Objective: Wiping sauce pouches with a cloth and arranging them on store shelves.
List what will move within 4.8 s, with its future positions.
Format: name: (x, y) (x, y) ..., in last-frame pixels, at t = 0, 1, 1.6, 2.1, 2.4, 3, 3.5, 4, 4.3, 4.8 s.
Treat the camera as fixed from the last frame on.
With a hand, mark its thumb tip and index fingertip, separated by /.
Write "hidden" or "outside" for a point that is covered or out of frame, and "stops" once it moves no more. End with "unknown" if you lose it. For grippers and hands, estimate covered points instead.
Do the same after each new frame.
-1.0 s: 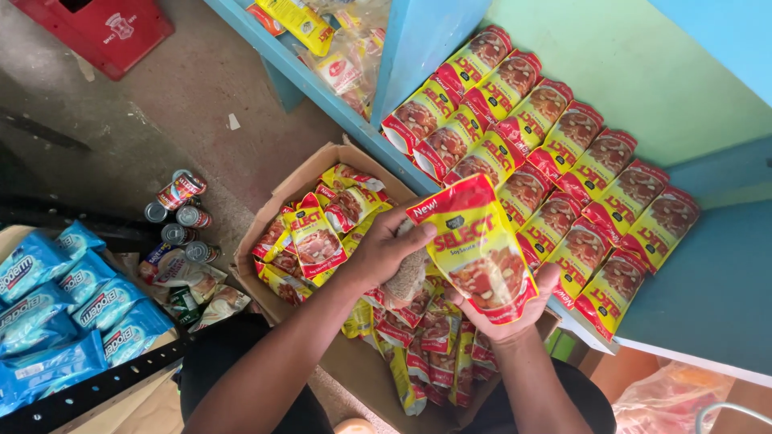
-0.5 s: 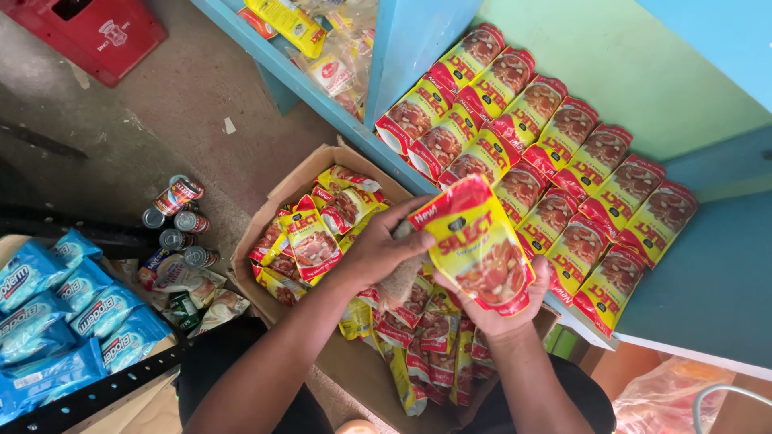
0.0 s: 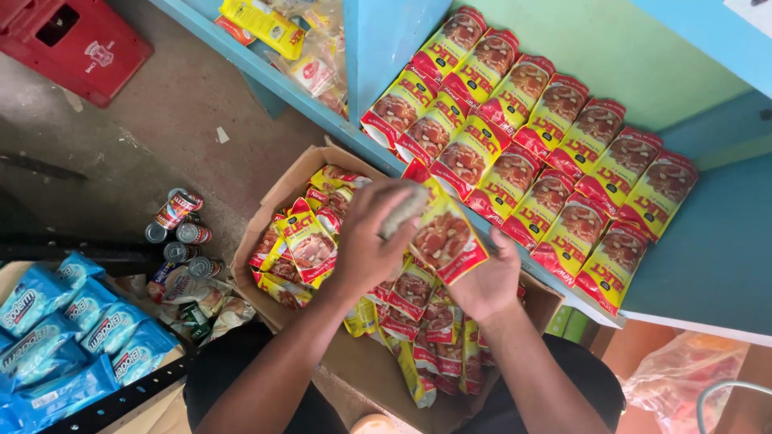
yellow and red sauce pouch: (440, 229) (434, 236) (434, 238) (428, 222) (448, 211) (458, 211) (449, 219) (408, 217) (424, 211) (456, 226)
grey-brown wiping cloth: (404, 210) (423, 237) (414, 226) (433, 243) (443, 253) (453, 269) (403, 239) (383, 261) (394, 262) (394, 264)
left hand: (413, 217)/(414, 184) (424, 247)/(444, 228) (413, 236)/(429, 217) (431, 255)/(448, 233) (441, 268)/(460, 247) (448, 279)/(469, 265) (406, 209)/(403, 193) (403, 199)/(376, 188) (398, 213)/(387, 182) (407, 225)/(405, 187)
right hand: (495, 226)/(448, 203) (475, 231)/(438, 205) (473, 233)/(437, 205) (465, 242)/(445, 203) (492, 242)/(463, 211) (513, 237)/(482, 206) (454, 266)/(445, 207) (452, 248)/(459, 203) (473, 249)/(450, 223) (537, 260)/(479, 221)

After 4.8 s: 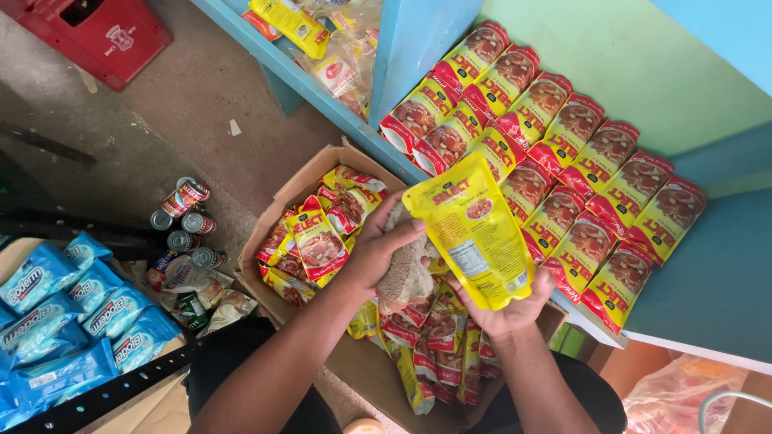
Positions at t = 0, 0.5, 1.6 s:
yellow and red sauce pouch: (470, 231) (477, 224) (442, 227)
grey-brown wiping cloth: (405, 265) (390, 207) (460, 261)
left hand: (422, 227)/(420, 189) (401, 200)/(386, 165) (449, 272)/(484, 265)
right hand: (551, 270)/(495, 228) (566, 252)/(504, 204) (502, 245)/(457, 223)

